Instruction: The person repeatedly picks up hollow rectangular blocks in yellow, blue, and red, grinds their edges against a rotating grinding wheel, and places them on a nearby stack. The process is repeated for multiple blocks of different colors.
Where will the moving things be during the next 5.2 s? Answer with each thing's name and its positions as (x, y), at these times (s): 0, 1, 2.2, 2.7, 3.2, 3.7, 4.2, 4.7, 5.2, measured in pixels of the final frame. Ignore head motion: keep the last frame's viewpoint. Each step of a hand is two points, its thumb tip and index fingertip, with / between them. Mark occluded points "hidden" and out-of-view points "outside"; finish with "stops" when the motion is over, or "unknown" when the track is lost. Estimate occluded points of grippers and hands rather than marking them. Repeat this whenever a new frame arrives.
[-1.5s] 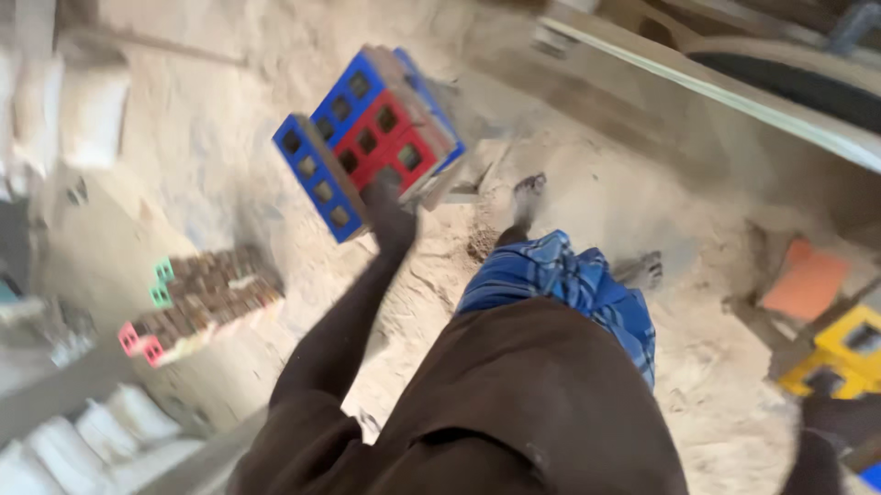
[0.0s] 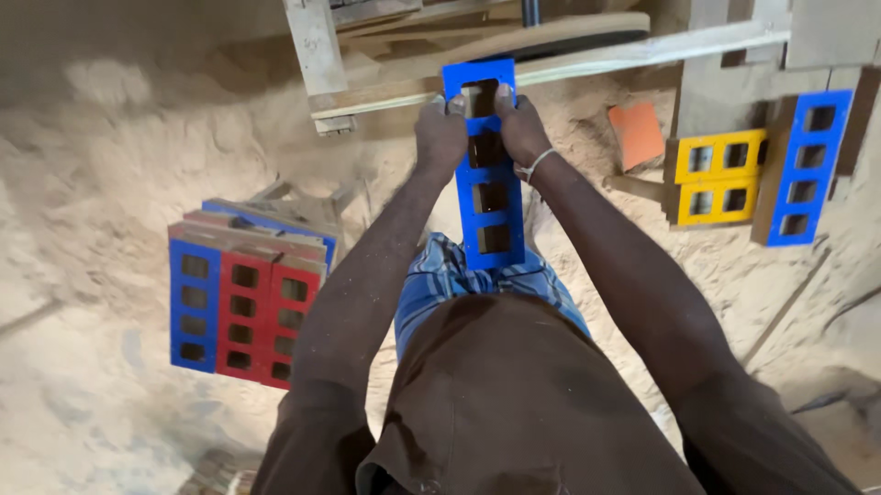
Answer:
blue hollow block with four holes: (486, 162) (516, 192) (510, 121) (555, 93) (580, 216) (534, 268) (482, 199) (478, 159) (500, 154)
left hand: (457, 101)/(453, 113) (474, 198)/(461, 158) (414, 128)/(414, 132) (453, 100)/(457, 104) (452, 248)/(440, 211) (489, 287)/(499, 267) (449, 169)/(450, 154) (448, 88)/(441, 100) (468, 80)/(462, 90)
right hand: (502, 88)/(489, 106) (537, 201)/(567, 146) (610, 110)/(589, 104) (650, 80)/(627, 65) (678, 238)/(651, 213) (549, 276)/(586, 240) (505, 167)/(507, 142) (495, 79)/(495, 98) (514, 64)/(506, 80)

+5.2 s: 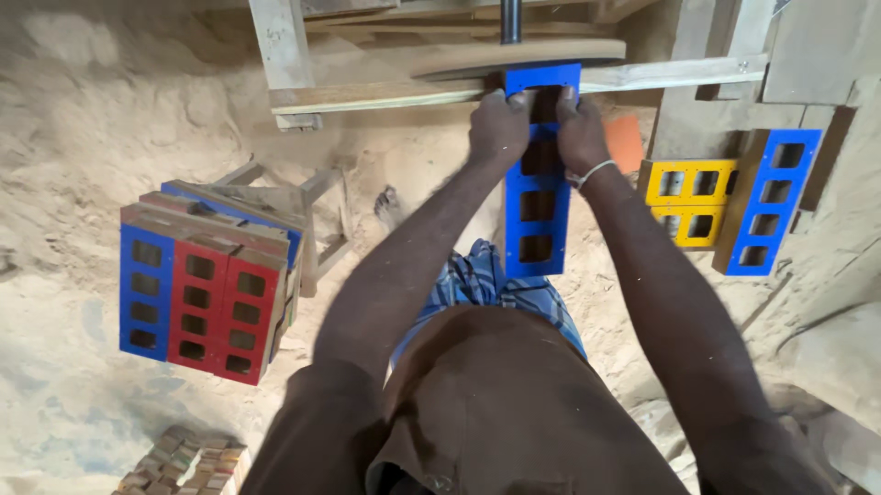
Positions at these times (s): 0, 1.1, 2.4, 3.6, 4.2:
blue hollow block with four holes: (540, 170) (489, 119) (612, 157) (734, 201) (762, 207)
red hollow block with four holes: (246, 323) (246, 323) (246, 323) (246, 323) (287, 279)
left hand: (515, 94)/(506, 102) (453, 151)/(459, 158) (569, 205)/(572, 164) (426, 322)/(400, 294) (304, 303)/(270, 301)
right hand: (565, 83)/(551, 97) (658, 147)/(626, 136) (758, 196)/(719, 204) (736, 200)/(786, 176) (520, 262)/(534, 230)

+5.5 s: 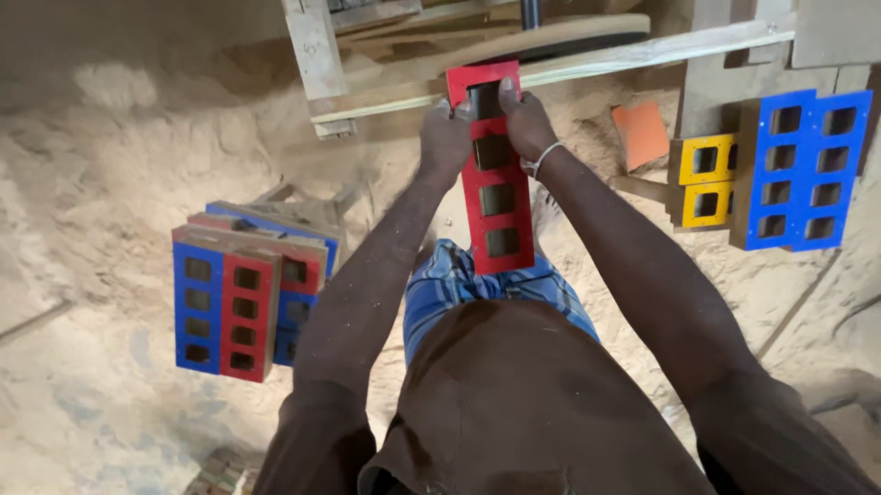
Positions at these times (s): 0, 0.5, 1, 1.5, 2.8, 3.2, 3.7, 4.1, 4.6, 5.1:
red hollow block with four holes: (493, 166) (515, 166) (551, 211) (489, 161) (597, 137) (560, 294) (518, 179) (510, 171) (542, 177) (564, 207)
left hand: (462, 104)/(460, 113) (490, 102)/(485, 112) (503, 219)/(490, 166) (383, 188)/(392, 189) (505, 151)/(506, 149) (517, 292)/(520, 262) (479, 119)/(482, 132) (479, 109)/(477, 120) (515, 115)/(509, 128) (438, 229)/(411, 208)
right hand: (505, 81)/(489, 102) (532, 79)/(518, 97) (560, 234)/(593, 167) (589, 150)/(560, 140) (698, 125)/(675, 120) (564, 304)/(583, 251) (529, 104)/(509, 126) (523, 95)/(512, 116) (557, 103)/(536, 113) (613, 188)/(608, 161)

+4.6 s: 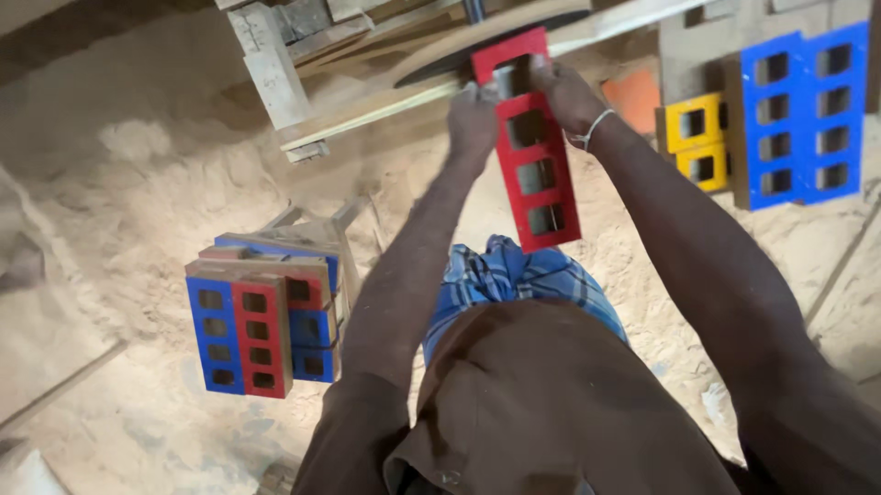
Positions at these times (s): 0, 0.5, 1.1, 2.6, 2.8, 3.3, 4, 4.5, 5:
red hollow block with four holes: (529, 140) (498, 156) (477, 111) (681, 144) (670, 156) (707, 109) (737, 126) stops
red hollow block with four holes: (259, 340) (259, 340) (259, 340) (259, 340) (259, 340) (259, 340) (244, 338) (456, 205) (481, 142)
left hand: (493, 88)/(491, 102) (444, 219)/(414, 204) (408, 149)/(415, 151) (638, 215)/(641, 179) (632, 263)/(627, 217) (440, 290)/(412, 272) (260, 324)/(236, 315) (413, 214)/(395, 190) (435, 86)/(436, 96)
right hand: (531, 65)/(514, 81) (606, 136)/(597, 111) (606, 82)/(574, 87) (787, 161)/(757, 137) (730, 164)/(735, 146) (710, 124)/(750, 95) (479, 251)/(475, 236) (484, 191)/(470, 163) (478, 55)/(465, 86)

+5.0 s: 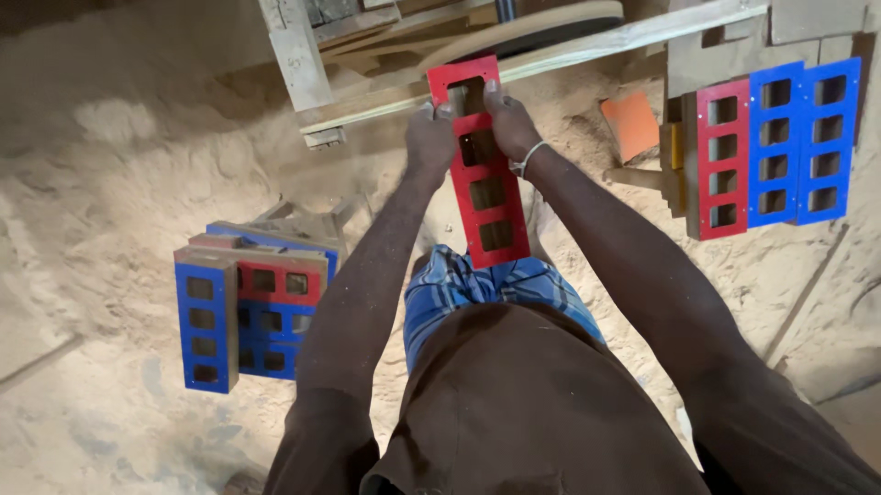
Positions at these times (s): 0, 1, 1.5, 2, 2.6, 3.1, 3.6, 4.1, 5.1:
red hollow block with four holes: (480, 162) (512, 175) (487, 170) (497, 131) (529, 103) (561, 85) (556, 195) (526, 220) (515, 232)
left hand: (446, 101)/(445, 110) (486, 124)/(491, 111) (403, 203)/(398, 189) (409, 147)/(410, 143) (438, 112)/(436, 110) (472, 100)/(467, 99) (463, 232)/(461, 199) (501, 247)/(492, 206) (491, 248)/(489, 209)
right hand: (493, 80)/(475, 106) (537, 112)/(521, 96) (611, 140)/(582, 133) (608, 124)/(578, 118) (642, 91)/(611, 82) (671, 77)/(643, 68) (622, 192)/(671, 159) (532, 238)/(548, 189) (532, 254)/(559, 194)

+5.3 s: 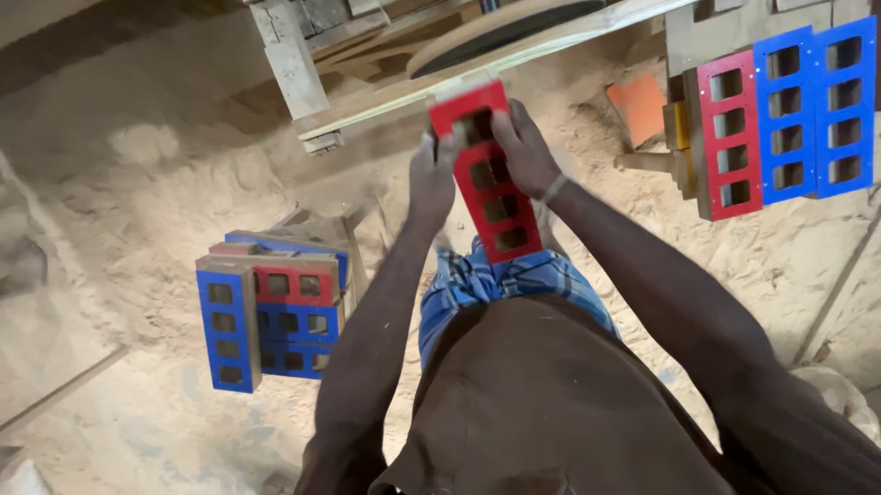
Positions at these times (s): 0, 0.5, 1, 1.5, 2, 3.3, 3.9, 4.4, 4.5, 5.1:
red hollow block with four holes: (487, 172) (467, 151) (495, 144) (502, 155) (467, 105) (589, 94) (652, 229) (601, 195) (561, 202) (478, 143)
left hand: (450, 136)/(446, 134) (430, 88)/(430, 101) (457, 71)/(453, 87) (425, 182)/(404, 159) (374, 134)/(383, 135) (483, 157)/(452, 119) (641, 276)/(642, 251) (536, 231)/(539, 214) (520, 241)/(517, 191) (442, 102)/(441, 92)
right hand: (497, 114)/(488, 113) (469, 70)/(467, 94) (494, 58)/(484, 78) (553, 142)/(556, 109) (554, 78)/(525, 79) (687, 71)/(637, 60) (709, 196)/(655, 169) (680, 157)/(626, 140) (645, 166)/(586, 154) (484, 84)/(471, 90)

